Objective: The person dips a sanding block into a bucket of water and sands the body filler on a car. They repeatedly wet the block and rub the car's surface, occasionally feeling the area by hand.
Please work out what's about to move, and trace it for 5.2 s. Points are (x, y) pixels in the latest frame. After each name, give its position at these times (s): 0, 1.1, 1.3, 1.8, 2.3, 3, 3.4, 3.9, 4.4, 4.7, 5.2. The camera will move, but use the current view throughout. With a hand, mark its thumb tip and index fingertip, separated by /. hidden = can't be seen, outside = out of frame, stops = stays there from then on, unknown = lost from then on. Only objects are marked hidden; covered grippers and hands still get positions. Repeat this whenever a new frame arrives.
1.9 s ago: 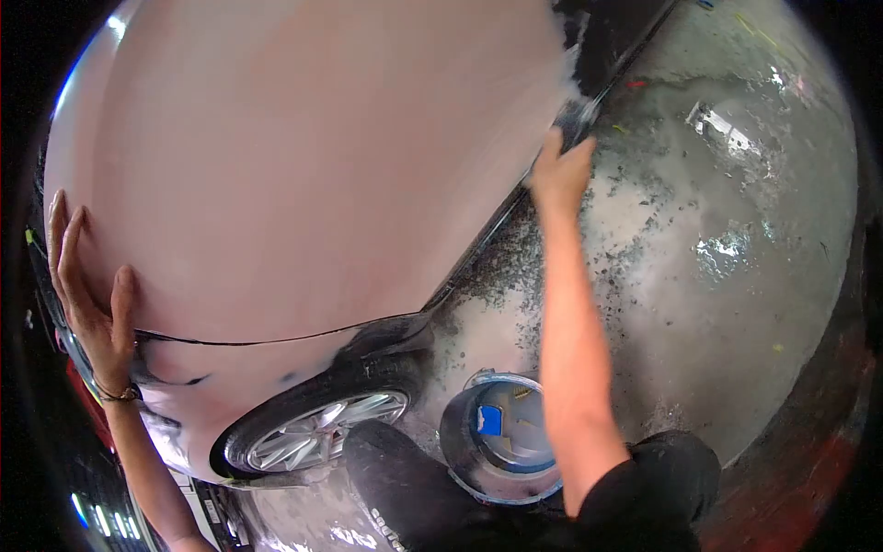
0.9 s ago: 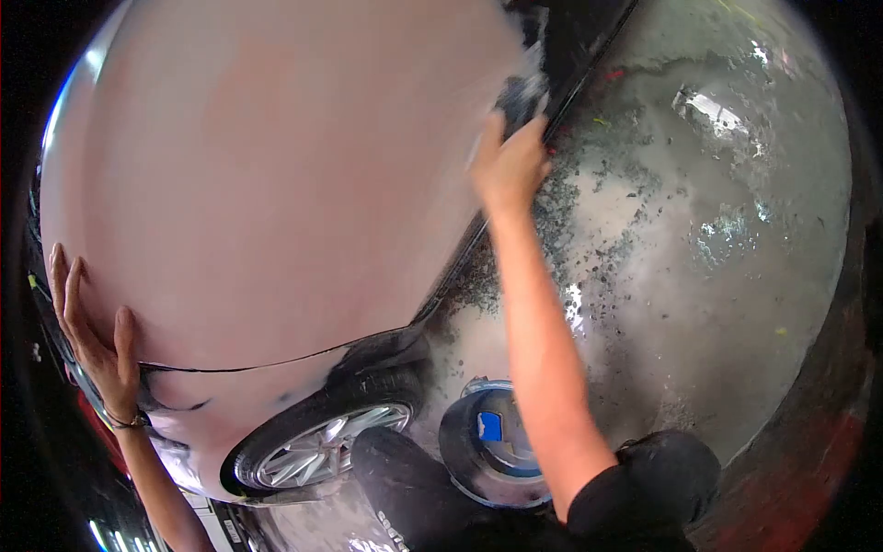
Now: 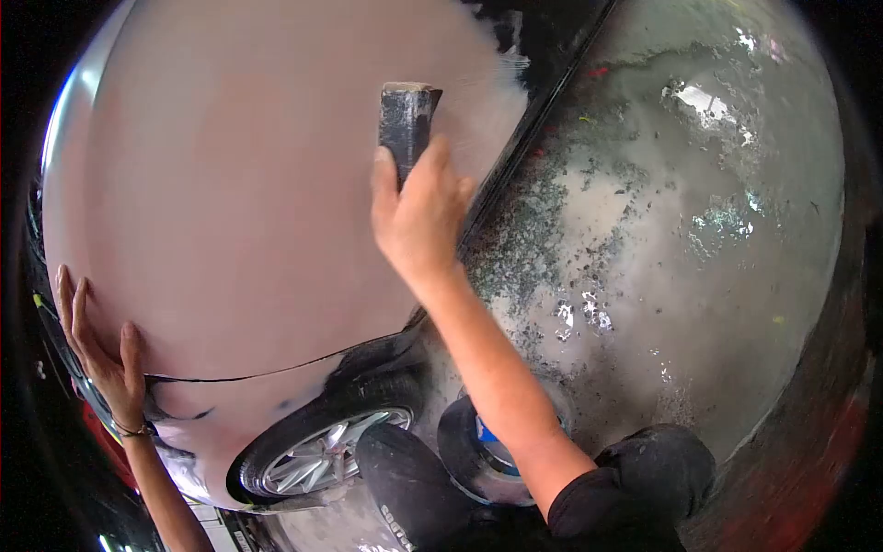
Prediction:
sanding block with dark sandpaper: (407, 138) (298, 323) (427, 101) (465, 137) (574, 228) (608, 231) (622, 233) (624, 243) (588, 283) (609, 322) (422, 290)
left hand: (121, 318)/(82, 279) (122, 320)/(81, 281) (120, 323)/(81, 286) (118, 331)/(82, 294) (531, 439)/(538, 444) (322, 263)/(308, 191) (485, 134)/(492, 72) (442, 249)/(445, 186) (393, 366)/(388, 311) (385, 368)/(386, 314) (159, 186)/(161, 93)
right hand: (388, 153)/(423, 148) (294, 347)/(313, 304) (396, 111)/(425, 100) (440, 141)/(472, 136) (583, 206)/(575, 199) (619, 214)/(607, 205) (632, 216)/(623, 207) (634, 224)/(621, 212) (593, 271)/(588, 248) (613, 316)/(610, 291) (399, 297)/(424, 292)

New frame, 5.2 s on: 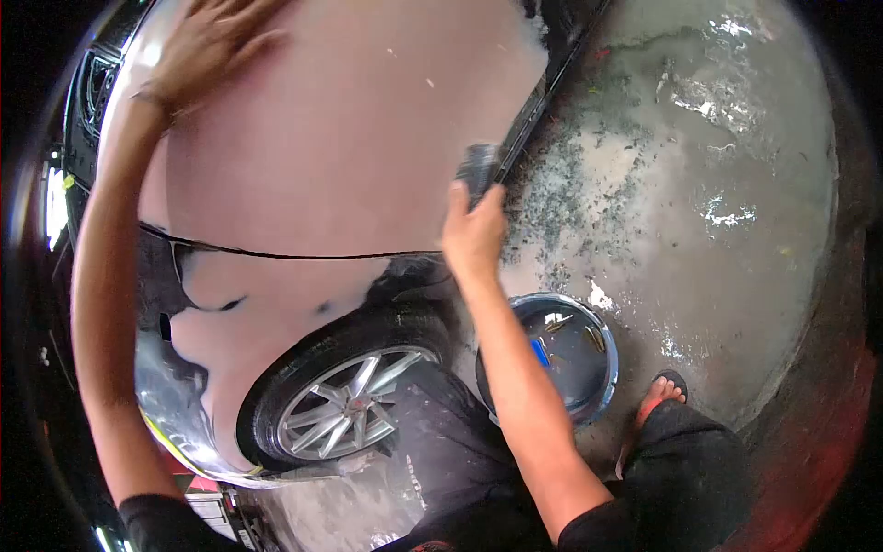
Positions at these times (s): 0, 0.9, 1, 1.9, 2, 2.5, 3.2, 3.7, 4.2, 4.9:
sanding block with dark sandpaper: (475, 182) (480, 155) (509, 139) (501, 130) (520, 106) (519, 102) (444, 134) (413, 161) (405, 221) (484, 130)
left hand: (291, 32)/outside (186, 65)/(184, 14) (186, 65)/(182, 15) (187, 67)/(185, 19) (194, 68)/(187, 19) (195, 64)/(186, 16) (172, 64)/(176, 18) (175, 59)/(182, 14) (184, 63)/(177, 21) (177, 66)/(175, 24)
right hand: (457, 184)/(474, 189) (463, 152)/(484, 160) (492, 137)/(509, 149) (484, 129)/(515, 130) (503, 105)/(530, 110) (507, 91)/(524, 107) (424, 134)/(454, 130) (403, 159)/(436, 149) (393, 214)/(431, 197) (466, 125)/(485, 130)

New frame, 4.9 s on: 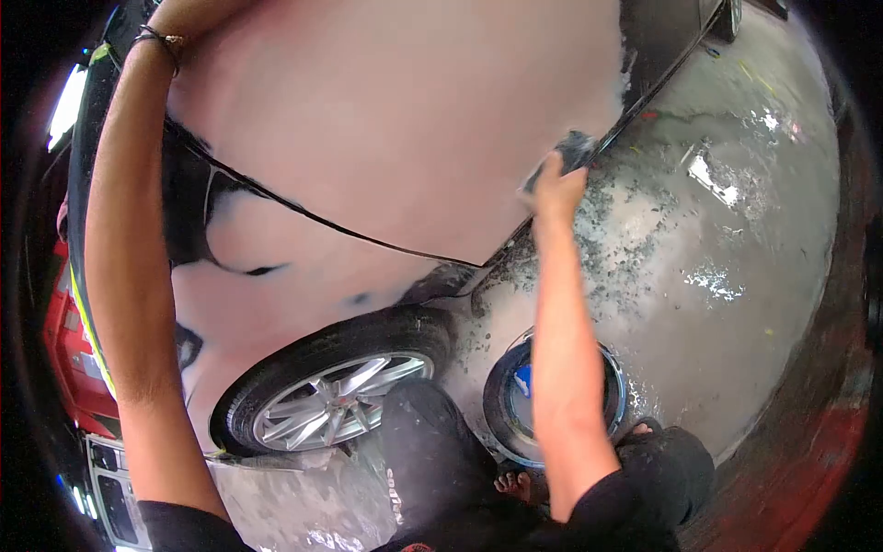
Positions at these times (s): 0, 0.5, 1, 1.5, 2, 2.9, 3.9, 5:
sanding block with dark sandpaper: (560, 163) (578, 126) (580, 152) (567, 172) (549, 208) (542, 189) (598, 102) (611, 125)
right hand: (548, 153)/(558, 162) (572, 118)/(580, 126) (572, 144)/(583, 155) (553, 165)/(569, 178) (535, 201)/(558, 215) (526, 187)/(561, 186) (579, 95)/(596, 108) (601, 116)/(610, 133)

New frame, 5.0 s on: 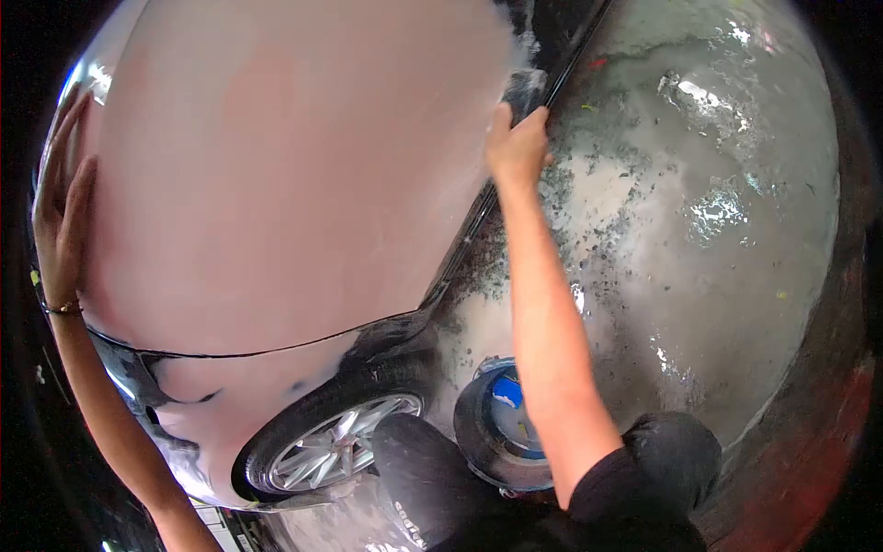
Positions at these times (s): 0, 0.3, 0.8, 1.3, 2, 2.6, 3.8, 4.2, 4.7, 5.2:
sanding block with dark sandpaper: (519, 108) (446, 197) (451, 223) (457, 222) (433, 262) (435, 256) (500, 140) (479, 176) (555, 232) (613, 282)
right hand: (498, 104)/(523, 116) (430, 204)/(478, 175) (430, 230)/(463, 214) (439, 228)/(469, 219) (418, 260)/(450, 244) (419, 263)/(458, 247) (479, 140)/(504, 146) (454, 179)/(493, 170) (564, 215)/(548, 212) (634, 276)/(629, 254)

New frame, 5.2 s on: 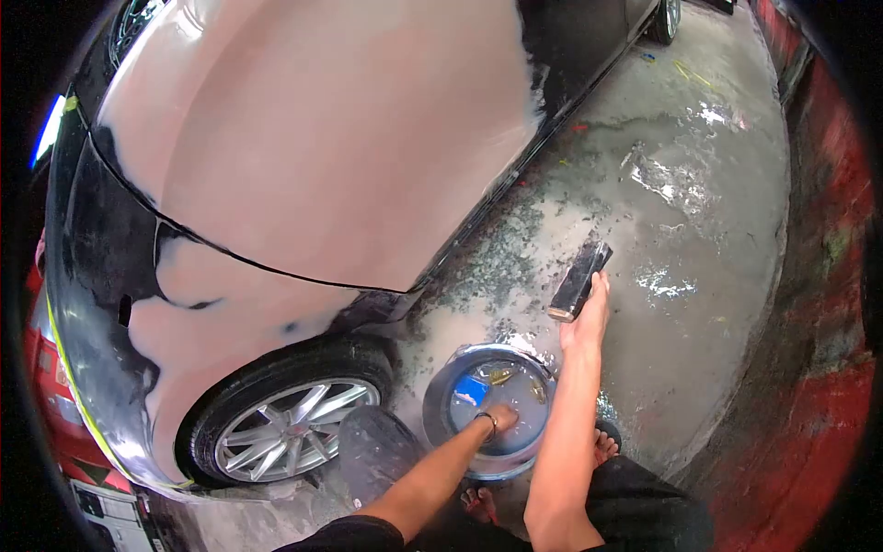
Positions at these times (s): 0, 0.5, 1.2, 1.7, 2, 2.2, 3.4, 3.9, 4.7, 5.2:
sanding block with dark sandpaper: (579, 280) (416, 158) (395, 163) (385, 158) (513, 47) (422, 38) (532, 92) (533, 105) (478, 62) (533, 5)
left hand: (514, 418)/(513, 425) (308, 26)/(317, 6) (259, 18)/outside (250, 8)/outside outside outside outside outside unknown
right hand: (597, 273)/(592, 260) (390, 175)/(430, 150) (394, 187)/(410, 149) (376, 194)/(397, 158) (490, 54)/(512, 50) (418, 50)/(455, 32) (524, 92)/(538, 99) (522, 102)/(536, 108) (486, 39)/(481, 80) outside/(540, 21)

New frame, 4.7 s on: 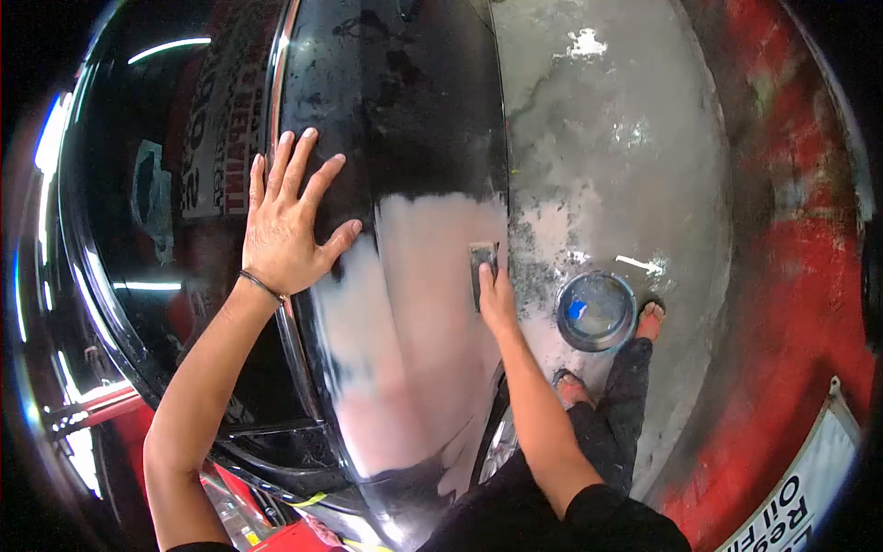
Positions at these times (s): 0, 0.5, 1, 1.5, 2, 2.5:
sanding block with dark sandpaper: (484, 272) (476, 195) (485, 209) (484, 258) (445, 282) (429, 329)
left hand: (349, 221)/(338, 155) (345, 223)/(338, 156) (348, 222)/(339, 155) (344, 223)/(340, 156) (343, 214)/(328, 145) (331, 212)/(316, 152)
right hand: (482, 264)/(487, 271) (466, 194)/(484, 195) (476, 210)/(489, 209) (475, 255)/(490, 247) (430, 287)/(453, 267) (415, 333)/(438, 303)

